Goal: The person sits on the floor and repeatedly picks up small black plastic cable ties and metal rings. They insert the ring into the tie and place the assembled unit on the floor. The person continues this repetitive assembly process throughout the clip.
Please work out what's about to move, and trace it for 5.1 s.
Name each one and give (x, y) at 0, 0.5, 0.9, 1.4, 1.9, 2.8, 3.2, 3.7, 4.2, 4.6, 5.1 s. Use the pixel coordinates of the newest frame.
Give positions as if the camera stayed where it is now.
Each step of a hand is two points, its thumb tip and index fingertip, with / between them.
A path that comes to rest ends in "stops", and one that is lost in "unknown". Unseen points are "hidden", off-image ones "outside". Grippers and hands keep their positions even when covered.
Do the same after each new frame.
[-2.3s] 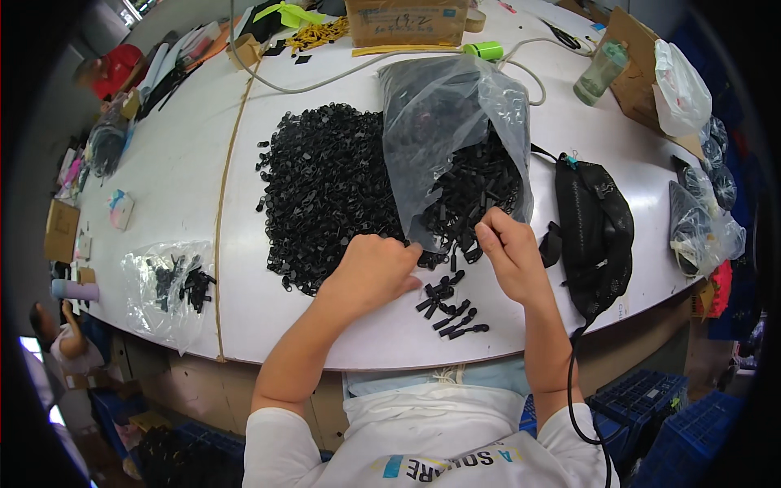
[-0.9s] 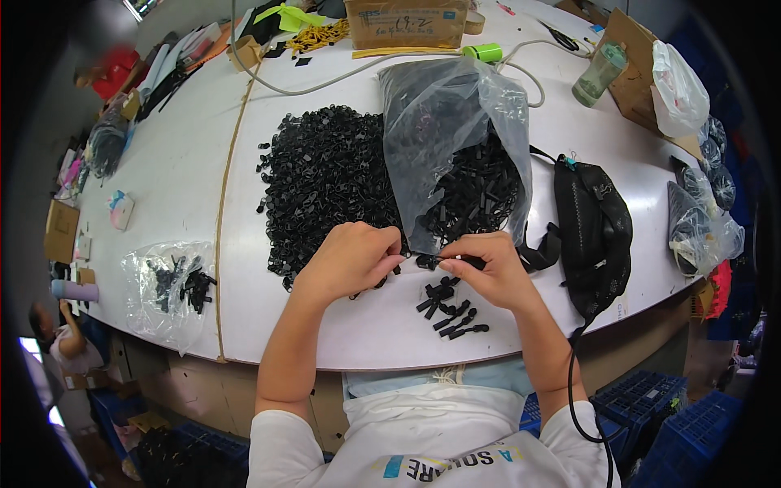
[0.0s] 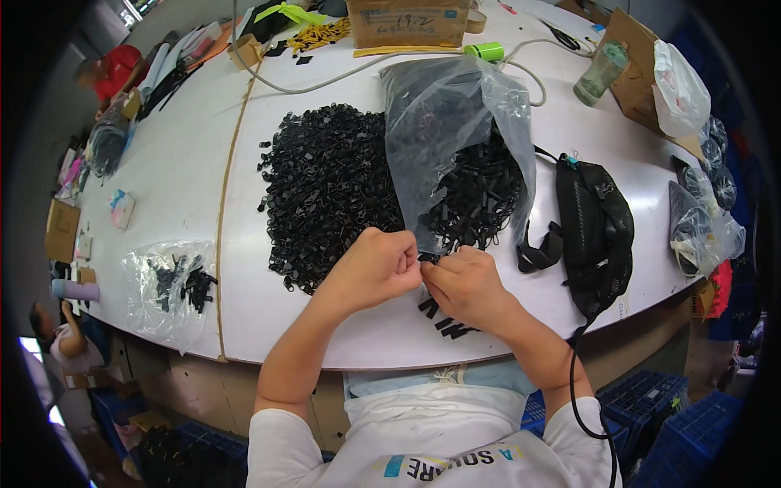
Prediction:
black corded pull tab: (430, 259) (460, 270) (462, 273) (463, 274) (449, 260) (456, 278) (455, 277) (455, 293) hidden hidden hidden
small black metal slider: (422, 257) (447, 258) (450, 260) (452, 270) (439, 253) (444, 268) (441, 269) (433, 291) hidden hidden hidden
left hand: (415, 266)/(405, 265) (437, 249)/(428, 257) (441, 245)/(431, 266) (450, 261)/(456, 255) (423, 256)/(432, 248) (448, 280)/(440, 268) (442, 274)/(435, 265) (422, 293)/(401, 286) (425, 274)/(423, 259) (426, 275)/(440, 267) (400, 271)/(411, 261)
right hand: (429, 283)/(431, 277) (442, 265)/(443, 253) (453, 268)/(456, 263) (447, 279)/(451, 270) (441, 267)/(445, 253) (440, 281)/(450, 276) (440, 284)/(451, 280) (458, 309)/(471, 297) (458, 294)/(473, 277) (464, 256)/(467, 243) (476, 217)/(479, 215)

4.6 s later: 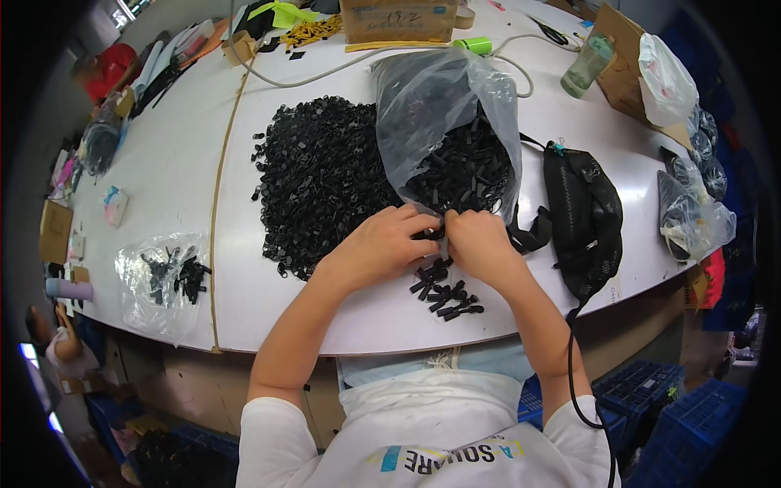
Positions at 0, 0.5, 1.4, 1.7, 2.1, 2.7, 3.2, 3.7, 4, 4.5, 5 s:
black corded pull tab: hidden hidden hidden hidden hidden hidden hidden (456, 232) (444, 239) (413, 228) (427, 205)
small black metal slider: hidden hidden hidden hidden hidden hidden hidden (432, 238) (423, 227) (423, 221) (424, 216)
left hand: (418, 259)/(431, 250) (392, 255)/(403, 245) (392, 254)/(386, 244) (401, 239)/(401, 230) (411, 246)/(410, 239) (442, 301)/(441, 298) (449, 305)/(451, 304) (427, 237)/(425, 237) (421, 218)/(418, 219) (395, 199)/(388, 199) (415, 203)/(405, 202)
right hand: (455, 241)/(458, 228) (466, 199)/(469, 197) (443, 218)/(452, 217) (446, 251)/(454, 242) (447, 223)/(453, 213) (454, 251)/(444, 230) (463, 267)/(463, 245) (466, 262)/(468, 248) (461, 258)/(457, 246) (402, 235)/(398, 217) (429, 225)/(427, 222)

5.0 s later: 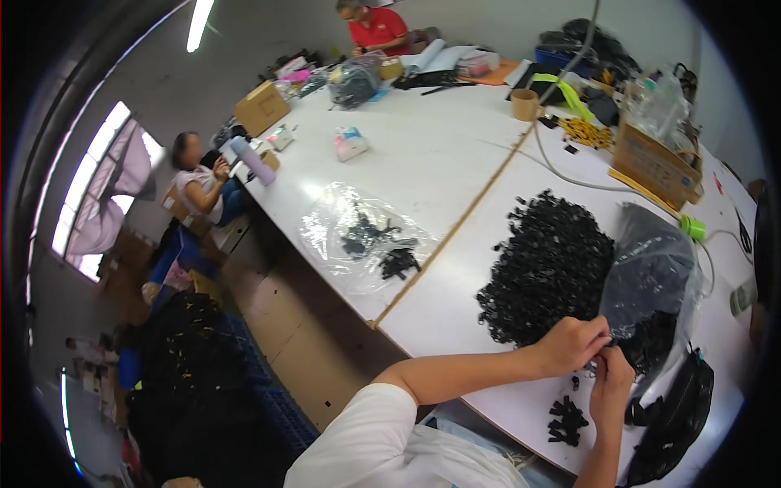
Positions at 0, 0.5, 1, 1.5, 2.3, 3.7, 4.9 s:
black corded pull tab: (609, 345) (613, 365) (601, 354) (599, 357) (597, 375) (597, 377) (585, 416)
small black metal slider: (603, 352) (606, 349) (598, 349) (597, 355) (595, 364) (590, 372) (575, 407)
left hand: (606, 339)/(601, 334) (601, 340)/(600, 333) (595, 344)/(589, 342) (598, 358)/(592, 359) (598, 353)/(608, 351) (590, 384)/(595, 373) (569, 392)/(571, 381)
right hand: (599, 360)/(600, 357) (603, 360)/(611, 358) (594, 361)/(604, 354) (591, 365)/(598, 360) (587, 376)/(595, 369) (583, 380)/(595, 383) (579, 425)/(592, 416)

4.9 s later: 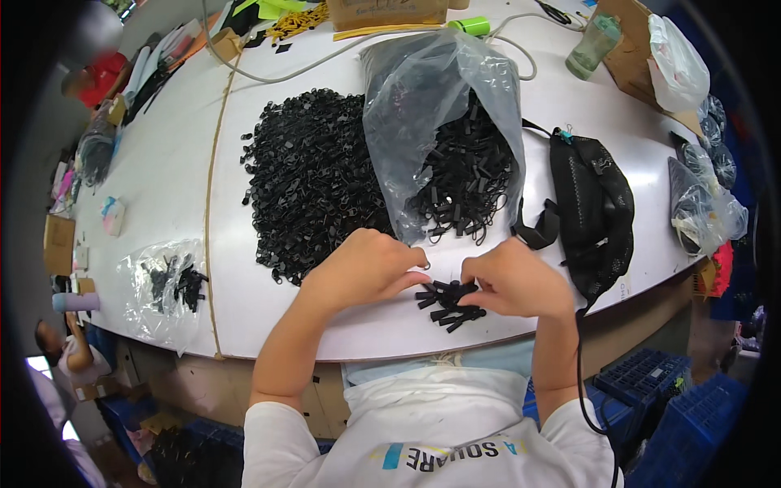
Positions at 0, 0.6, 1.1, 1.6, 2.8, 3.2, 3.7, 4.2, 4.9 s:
black corded pull tab: hidden (441, 201) (476, 197) (428, 243) (446, 246) (460, 227) (452, 227) (441, 252) (440, 259)
small black metal slider: (425, 265) (418, 258) (412, 252) (408, 246) (429, 236) hidden hidden hidden (430, 256)
left hand: (423, 279)/(416, 267) (415, 266)/(410, 258) (402, 257)/(405, 249) (398, 244)/(395, 238) (410, 219)/(403, 234) (435, 219)/(443, 214) (426, 235)/(438, 214) (432, 255)/(428, 251) (431, 267)/(407, 258)
right hand: (466, 303)/(474, 283) (456, 225)/(454, 215) (468, 198)/(455, 191) (428, 248)/(431, 240) (425, 247)/(427, 235) (450, 231)/(451, 224) (448, 223)/(444, 222) (428, 262)/(444, 255) (436, 267)/(453, 263)

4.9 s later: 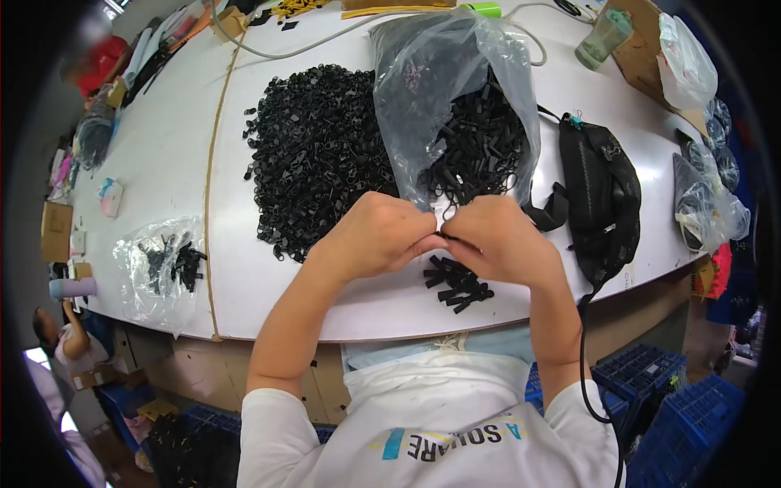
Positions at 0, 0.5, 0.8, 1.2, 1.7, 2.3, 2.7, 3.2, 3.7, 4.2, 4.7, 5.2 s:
black corded pull tab: (448, 237) (474, 271) (471, 270) hidden hidden hidden hidden hidden hidden hidden hidden hidden
small black metal slider: (437, 233) (458, 264) hidden hidden hidden hidden hidden hidden hidden hidden hidden hidden
black corded pull tab: hidden hidden hidden (453, 187) (477, 169) (451, 190) (448, 198) (443, 203) (437, 214) (430, 214) (425, 214) (450, 242)
small black metal slider: hidden hidden hidden hidden hidden hidden hidden (421, 218) (421, 222) (419, 216) (418, 210) (437, 234)
left hand: (438, 244)/(413, 235) (447, 269)/(419, 260) (419, 255)/(409, 238) (404, 227)/(408, 220) (392, 227)/(391, 214) (391, 227)/(386, 220) (397, 232)/(397, 218) (416, 234)/(402, 223) (412, 221)/(410, 218) (422, 214)/(409, 221) (411, 197)/(413, 221) (420, 204)/(431, 208)
right hand: (443, 245)/(461, 241) (475, 280)/(493, 276) (473, 271)/(481, 253) (474, 203)/(470, 192) (477, 155)/(466, 143) (458, 188)/(456, 188) (442, 204)/(449, 196) (439, 209)/(451, 205) (432, 224)/(441, 214) (432, 232)/(440, 230) (426, 225)/(431, 206) (434, 243)/(443, 236)

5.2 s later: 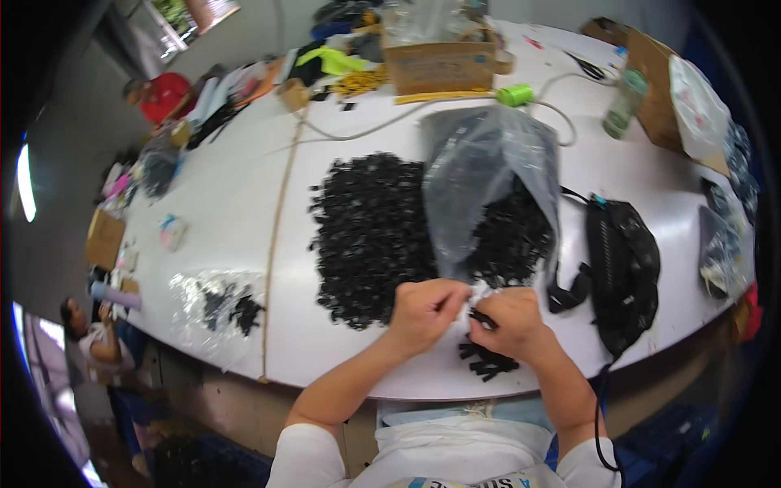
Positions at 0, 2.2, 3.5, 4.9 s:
black corded pull tab: hidden hidden (500, 282) (491, 302)
left hand: (461, 287)/(469, 291) (482, 309)/(480, 303) (459, 305)/(450, 299) (467, 302)/(462, 301)
right hand: (470, 320)/(478, 314) (492, 318)/(505, 315) (517, 293)/(517, 281) (496, 311)/(500, 309)

